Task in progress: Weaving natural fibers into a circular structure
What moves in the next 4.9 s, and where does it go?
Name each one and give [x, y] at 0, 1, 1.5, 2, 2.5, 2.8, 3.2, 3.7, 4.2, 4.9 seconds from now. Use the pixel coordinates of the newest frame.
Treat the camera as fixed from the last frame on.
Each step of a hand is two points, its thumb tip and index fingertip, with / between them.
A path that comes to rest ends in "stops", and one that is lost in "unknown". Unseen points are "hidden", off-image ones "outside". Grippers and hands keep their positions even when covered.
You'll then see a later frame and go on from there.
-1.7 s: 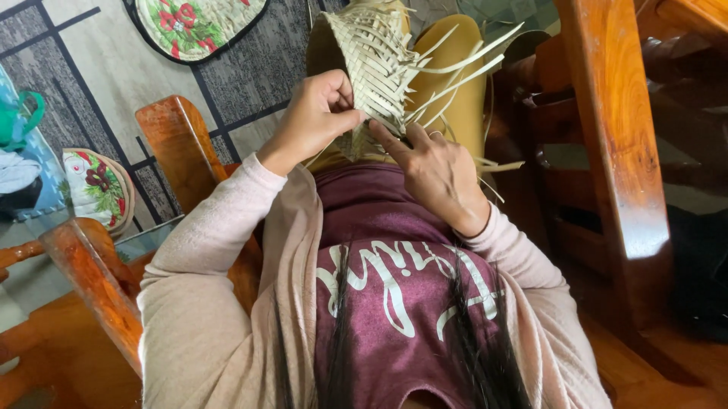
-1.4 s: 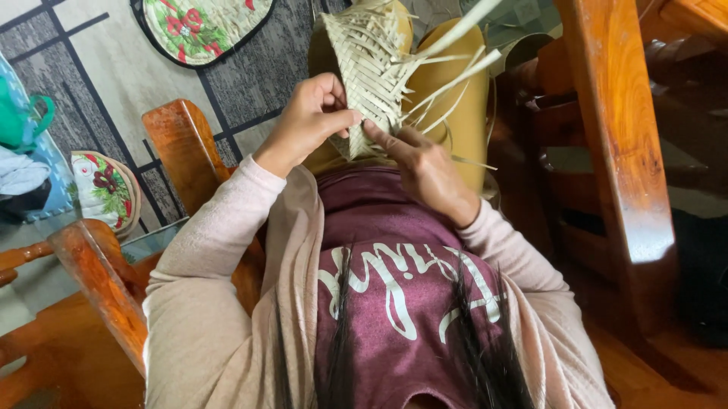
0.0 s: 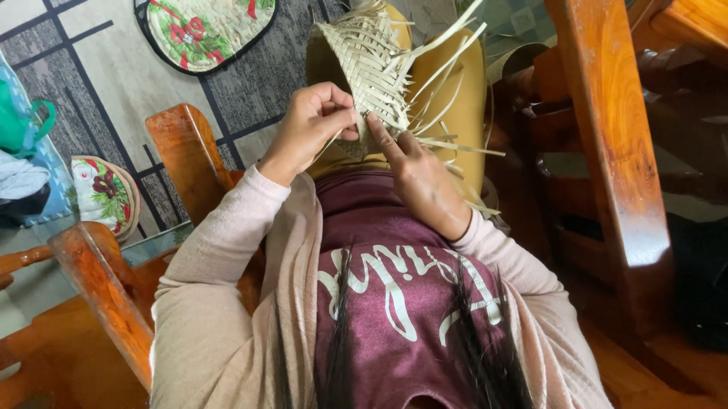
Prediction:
left hand: [358, 116]/[355, 106] [352, 103]/[353, 106] [353, 114]/[353, 111] [353, 116]/[351, 119] [335, 113]/[333, 85] [363, 150]/[373, 150] [353, 148]/[356, 143] [354, 122]/[356, 118] [349, 126]/[354, 122] [353, 130]/[353, 122]
right hand: [398, 154]/[369, 121] [392, 143]/[368, 115] [388, 147]/[365, 125] [385, 144]/[366, 131] [387, 145]/[380, 126] [383, 140]/[369, 117] [381, 141]/[367, 121] stops

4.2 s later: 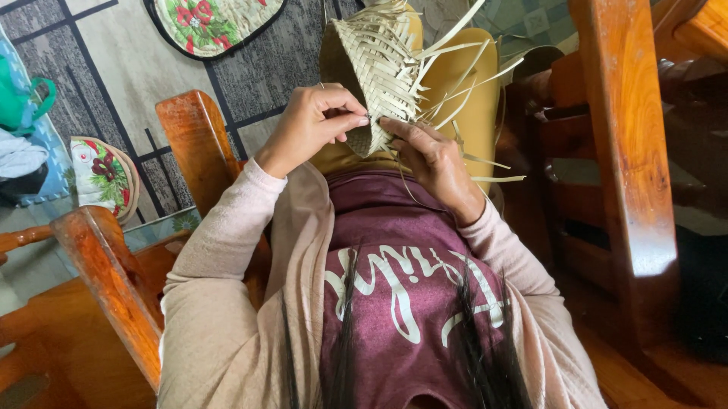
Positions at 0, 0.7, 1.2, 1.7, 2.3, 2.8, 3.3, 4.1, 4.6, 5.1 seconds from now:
woven palm-leaf basket: [373, 77] [375, 74] [368, 73] [370, 77] [361, 79] [348, 78] [374, 65] [382, 98] [419, 120] [480, 155]
black-handled awl tool: hidden hidden hidden hidden hidden hidden [534, 77] outside outside outside
left hand: [361, 123]/[365, 119] [364, 126]/[364, 118] [370, 116]/[363, 127] [365, 125]/[364, 112] [350, 116]/[325, 116] [337, 95]/[317, 102] [356, 101]/[367, 77] [366, 177]/[350, 126] unknown
right hand: [395, 142]/[382, 121] [391, 144]/[374, 122] [385, 149]/[363, 129] [388, 159]/[371, 131] [409, 169]/[369, 133] [407, 162]/[393, 136] [538, 103]/[548, 67] outside outside outside

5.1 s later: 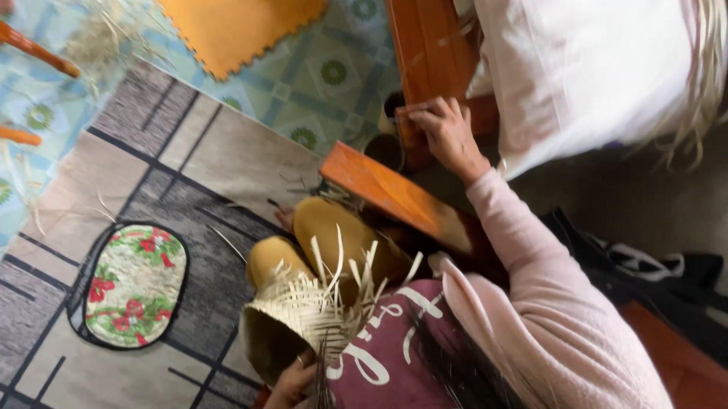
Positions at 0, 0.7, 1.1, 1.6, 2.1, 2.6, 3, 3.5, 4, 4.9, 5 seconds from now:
woven palm-leaf basket: [296, 329] [243, 242] [243, 245] [224, 282] [208, 270] [231, 279] [227, 291] [230, 267] [165, 243] [163, 105] [163, 85]
black-handled awl tool: [421, 108] [404, 82] [395, 86] stops
left hand: [338, 391]/[351, 367] [244, 289]/[220, 266] [238, 277]/[233, 257] [247, 300]/[240, 291] [262, 283]/[259, 273] [232, 305]/[218, 297] [188, 311]/[177, 295] [197, 296]/[182, 283] [101, 283]/[98, 271] [147, 225]/[92, 221] [186, 214]/[147, 202]
right hand: [418, 122]/[406, 117] [406, 85]/[399, 65] [334, 183]/[322, 178] [262, 270]/[261, 266] [273, 240]/[268, 238] [275, 245]/[245, 239] [266, 251]/[230, 241] [211, 266]/[209, 268] [127, 163]/[139, 173] unknown

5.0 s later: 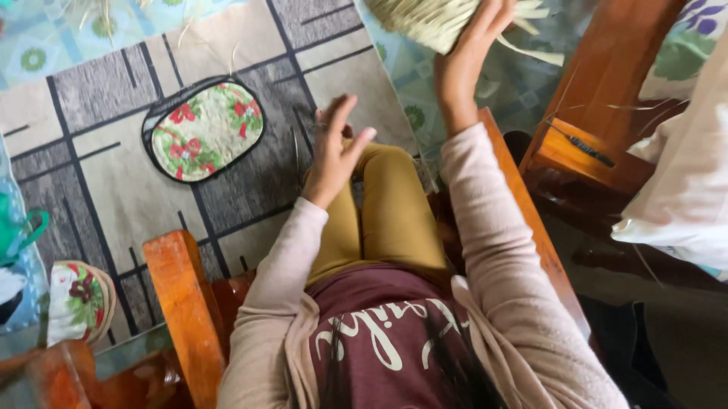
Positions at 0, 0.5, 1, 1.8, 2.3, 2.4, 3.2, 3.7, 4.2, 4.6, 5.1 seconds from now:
woven palm-leaf basket: [430, 18] [374, 137] [351, 182] [333, 208] [329, 209] [327, 208] [334, 209] [339, 199] [328, 206] [325, 202] [321, 215]
left hand: [366, 125]/[351, 95] [346, 148]/[350, 150] [344, 210]/[344, 197] [322, 220]/[313, 225] [307, 200]/[310, 197] [306, 202]/[310, 196] [322, 206]/[320, 189] [352, 230]/[340, 224] [346, 231]/[334, 234] [345, 226]/[338, 231] [338, 231]/[326, 243]
right hand: [454, 60]/outside [440, 127]/[430, 117] [375, 195]/[391, 171] [345, 242]/[358, 188] [386, 224]/[385, 185] [402, 203]/[407, 196] [334, 239]/[340, 227] [347, 227]/[354, 224] [350, 230]/[348, 227] [353, 228]/[349, 226] [349, 232]/[350, 222]

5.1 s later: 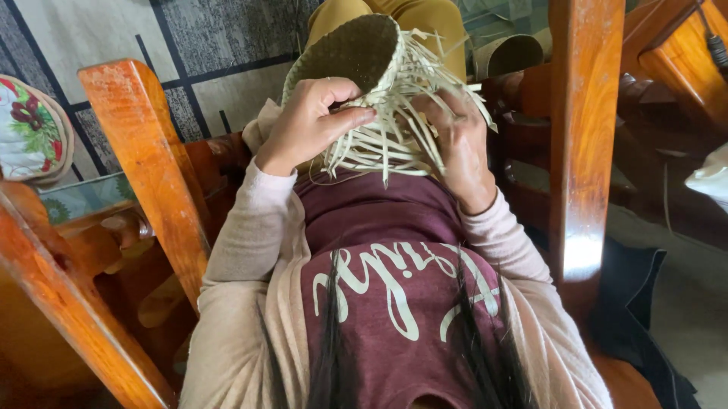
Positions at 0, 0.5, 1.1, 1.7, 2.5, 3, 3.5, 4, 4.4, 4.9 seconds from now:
woven palm-leaf basket: [359, 82] [345, 74] [376, 96] [364, 71] [349, 79] [349, 84] [348, 79] [349, 76] [343, 76] [350, 77]
left hand: [377, 112]/[358, 126] [374, 109]/[342, 123] [385, 131]/[357, 135] [383, 115]/[357, 125] [354, 105]/[348, 119] [352, 98]/[323, 126] [358, 120]/[349, 107] [358, 110]/[341, 119] [354, 105]/[334, 130] [347, 105]/[350, 121]
right hand: [399, 118]/[403, 102] [393, 124]/[382, 116] [410, 141]/[409, 139] [412, 109]/[412, 108] [378, 96]/[379, 85] [371, 86]/[373, 72] [372, 79]/[394, 48] [362, 95]/[371, 73] [371, 89]/[369, 85] [377, 83]/[392, 66]

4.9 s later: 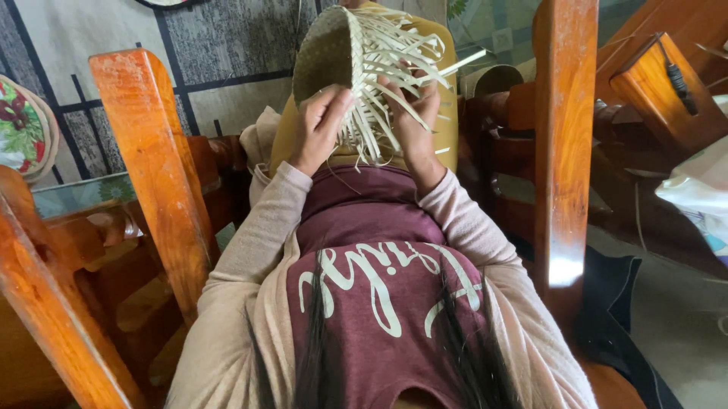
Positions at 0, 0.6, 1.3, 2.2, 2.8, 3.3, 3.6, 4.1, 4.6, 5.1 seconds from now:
woven palm-leaf basket: [357, 70] [355, 77] [363, 79] [362, 78] [365, 80] [363, 86] [367, 68] [376, 78] [378, 77] [385, 81]
left hand: [353, 96]/[355, 112] [352, 91]/[349, 112] [366, 97]/[362, 119] [365, 93]/[355, 114] [369, 106]/[369, 78] [357, 70]/[351, 76] [367, 65]/[366, 84] [370, 69]/[372, 61] [366, 82]/[370, 95] [372, 83]/[367, 104]
right hand: [382, 78]/[396, 64] [373, 96]/[386, 66] [382, 97]/[384, 79] [384, 84]/[390, 72] [379, 94]/[383, 83] [364, 107]/[371, 99] [375, 102]/[387, 86] [367, 100]/[379, 85] [369, 101]/[377, 111] [378, 95]/[383, 94]

